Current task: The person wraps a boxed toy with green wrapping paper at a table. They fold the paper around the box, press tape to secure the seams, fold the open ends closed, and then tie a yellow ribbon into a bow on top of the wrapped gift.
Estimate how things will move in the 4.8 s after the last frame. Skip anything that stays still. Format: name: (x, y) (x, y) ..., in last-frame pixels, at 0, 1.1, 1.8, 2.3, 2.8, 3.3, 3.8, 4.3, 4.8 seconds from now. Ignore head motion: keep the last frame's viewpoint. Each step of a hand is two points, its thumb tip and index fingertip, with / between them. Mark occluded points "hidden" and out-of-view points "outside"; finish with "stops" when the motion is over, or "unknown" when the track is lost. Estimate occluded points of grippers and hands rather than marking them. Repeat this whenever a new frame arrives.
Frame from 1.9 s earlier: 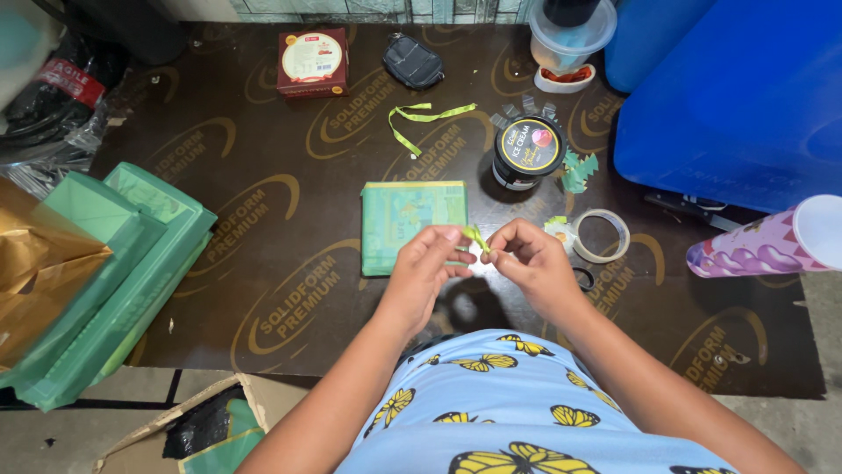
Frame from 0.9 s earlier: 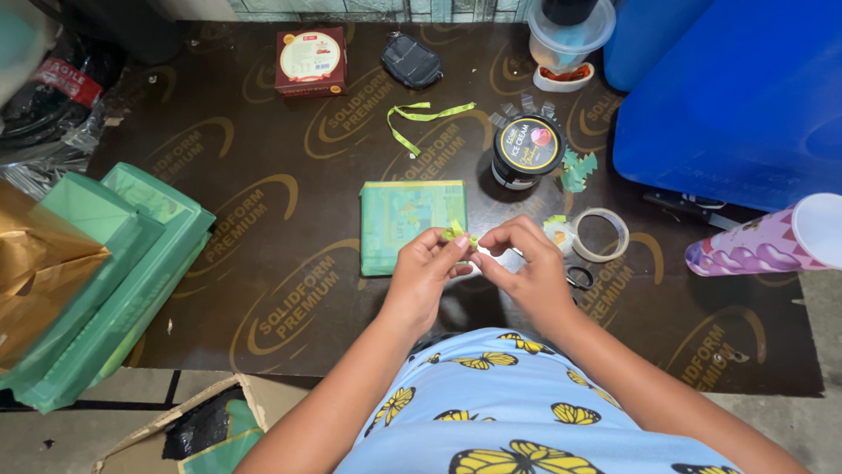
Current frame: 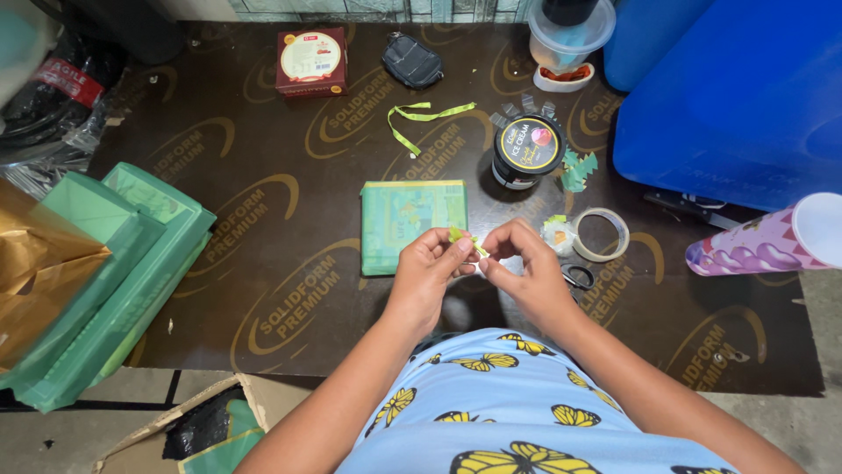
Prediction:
left hand: (465, 242)/(467, 242) (472, 256)/(468, 237) (478, 256)/(479, 236) (488, 265)/(481, 241) (481, 263)/(469, 233) (473, 249)/(475, 253) (464, 241)/(466, 250) (448, 237)/(462, 240) (467, 242)/(470, 246)
right hand: (481, 263)/(490, 256) (483, 260)/(490, 248) (491, 252)/(490, 257) (498, 243)/(493, 249) (484, 252)/(485, 247) (496, 240)/(492, 243) (486, 254)/(483, 254) (492, 251)/(491, 250) (483, 257)/(482, 253)

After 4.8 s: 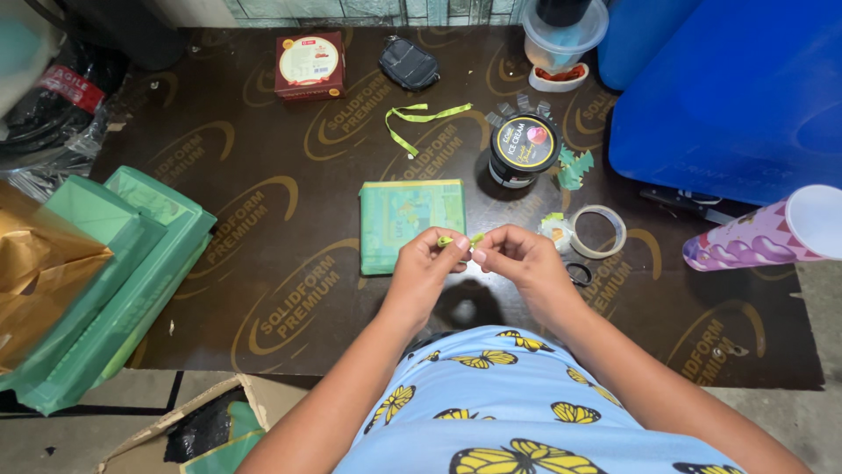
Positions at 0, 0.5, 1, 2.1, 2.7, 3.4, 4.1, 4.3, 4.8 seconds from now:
small yellow ribbon bow: (463, 241) (467, 240) (467, 240) (477, 244) (470, 248) (471, 263) (472, 253) (472, 250) (452, 227)
left hand: (464, 241)/(467, 245) (467, 243)/(472, 249) (464, 243)/(467, 253) (469, 251)/(469, 257) (472, 252)/(472, 256) (480, 271)/(471, 271) (460, 242)/(464, 252) (458, 241)/(457, 256) (436, 226)/(438, 224)
right hand: (480, 255)/(479, 251) (481, 258)/(481, 258) (491, 251)/(485, 248) (483, 255)/(482, 254) (489, 250)/(486, 250) (485, 251)/(485, 256) (488, 244)/(485, 249) (490, 242)/(486, 248) (506, 228)/(499, 219)

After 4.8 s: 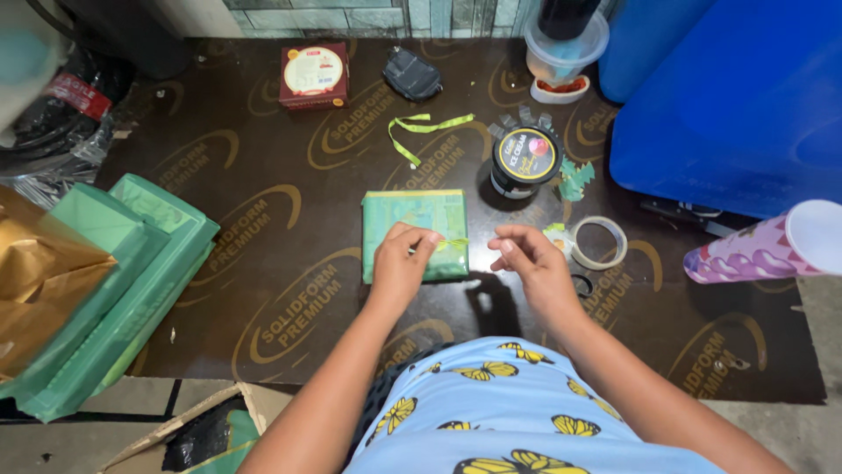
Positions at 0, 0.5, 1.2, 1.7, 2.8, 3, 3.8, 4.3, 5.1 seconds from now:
small yellow ribbon bow: (450, 244) (427, 217) hidden hidden (414, 218) stops
small piece of clear tape: (496, 130) (496, 130) (488, 136) (502, 120) (470, 240) (459, 240) (474, 253) (475, 245) (473, 263)
left hand: (435, 241)/(436, 239) (413, 216)/(407, 211) (482, 138)/(473, 140) (504, 118)/(501, 115) (460, 236)/(467, 230) (449, 234)/(453, 227) (464, 249)/(471, 241) (457, 249)/(467, 238) (462, 262)/(464, 259)
right hand: (504, 245)/(497, 235) (509, 234)/(503, 230) (504, 185)/(503, 151) (503, 187)/(504, 153) (485, 236)/(477, 234) (496, 233)/(485, 231) (488, 248)/(481, 246) (490, 246)/(488, 249) (480, 259)/(480, 263)

